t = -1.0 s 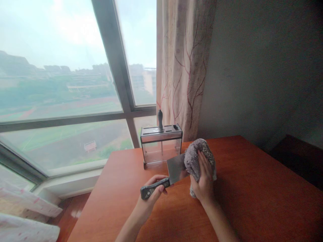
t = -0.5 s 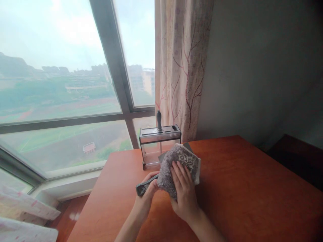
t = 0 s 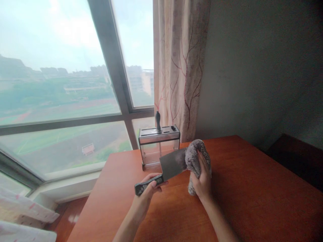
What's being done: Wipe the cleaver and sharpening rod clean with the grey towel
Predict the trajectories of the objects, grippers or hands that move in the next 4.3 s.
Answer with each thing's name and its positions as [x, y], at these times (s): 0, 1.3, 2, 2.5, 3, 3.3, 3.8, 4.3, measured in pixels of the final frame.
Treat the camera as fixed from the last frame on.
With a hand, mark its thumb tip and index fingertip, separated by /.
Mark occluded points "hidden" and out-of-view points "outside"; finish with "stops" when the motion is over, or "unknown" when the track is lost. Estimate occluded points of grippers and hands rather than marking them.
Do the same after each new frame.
steel cleaver with black handle: [169, 167] [177, 174] [166, 170] [159, 172] [157, 180] [162, 178] [163, 177] [156, 182]
fluffy grey towel: [197, 161] [190, 193] [194, 177] [188, 185] [187, 178] [186, 174] [174, 167] [170, 180]
left hand: [156, 181]/[160, 176] [152, 182]/[158, 197] [145, 176]/[152, 175] [138, 172]/[144, 173] [136, 166]/[141, 172] [141, 154]/[148, 162] [154, 146]/[157, 157] [147, 145]/[153, 157]
right hand: [193, 168]/[197, 154] [205, 168]/[188, 165] [200, 164]/[190, 160] [192, 166]/[184, 162] unknown

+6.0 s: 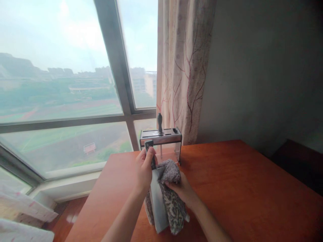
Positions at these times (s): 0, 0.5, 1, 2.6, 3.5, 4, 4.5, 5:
steel cleaver with black handle: [156, 188] [150, 182] [155, 188] [156, 168] [153, 165] [153, 168] [152, 167] [153, 172]
fluffy grey towel: [171, 195] [168, 199] [169, 196] [188, 172] [178, 178] [179, 178] [178, 182] [178, 186]
left hand: [152, 148]/[155, 158] [138, 145]/[142, 150] [149, 148]/[152, 156] [139, 167]/[142, 170] [135, 169]/[141, 177] [137, 173]/[143, 179] [136, 173]/[142, 178] [135, 175]/[142, 183]
right hand: [165, 182]/[164, 171] [161, 185]/[160, 175] [163, 182]/[162, 173] [190, 161]/[189, 158] [186, 162]/[181, 162] [189, 160]/[180, 160] [186, 164]/[179, 164] [183, 163]/[175, 167]

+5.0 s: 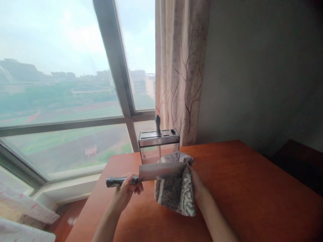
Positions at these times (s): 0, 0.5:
steel cleaver with black handle: [151, 172] [152, 164]
fluffy grey towel: [176, 186] [177, 178]
right hand: [181, 164]/[173, 168] [190, 162]/[181, 160]

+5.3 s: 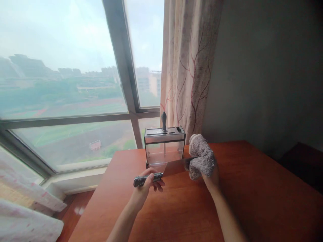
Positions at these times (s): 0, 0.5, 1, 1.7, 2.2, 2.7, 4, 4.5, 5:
steel cleaver with black handle: [171, 169] [163, 158] [172, 160] [178, 163] [175, 163] [177, 162] [178, 155] [162, 163] [155, 161]
fluffy grey towel: hidden [192, 162] [187, 172] [192, 170] [193, 168] [175, 176] [177, 171] [159, 176] [144, 173]
left hand: [154, 174]/[158, 177] [145, 169]/[152, 170] [154, 172]/[160, 176] [155, 175]/[156, 163] [153, 173]/[154, 161] [158, 174]/[160, 162] [161, 174]/[165, 167] [157, 178]/[159, 169] [143, 168]/[142, 163]

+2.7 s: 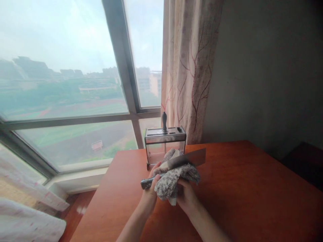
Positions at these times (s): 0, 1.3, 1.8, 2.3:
steel cleaver with black handle: [178, 162] [179, 155] [163, 163] [156, 161]
fluffy grey towel: [176, 177] [177, 171] [159, 177] [145, 173]
left hand: [159, 174]/[160, 163] [161, 174]/[165, 167] [157, 178]/[159, 169] [143, 169]/[142, 164]

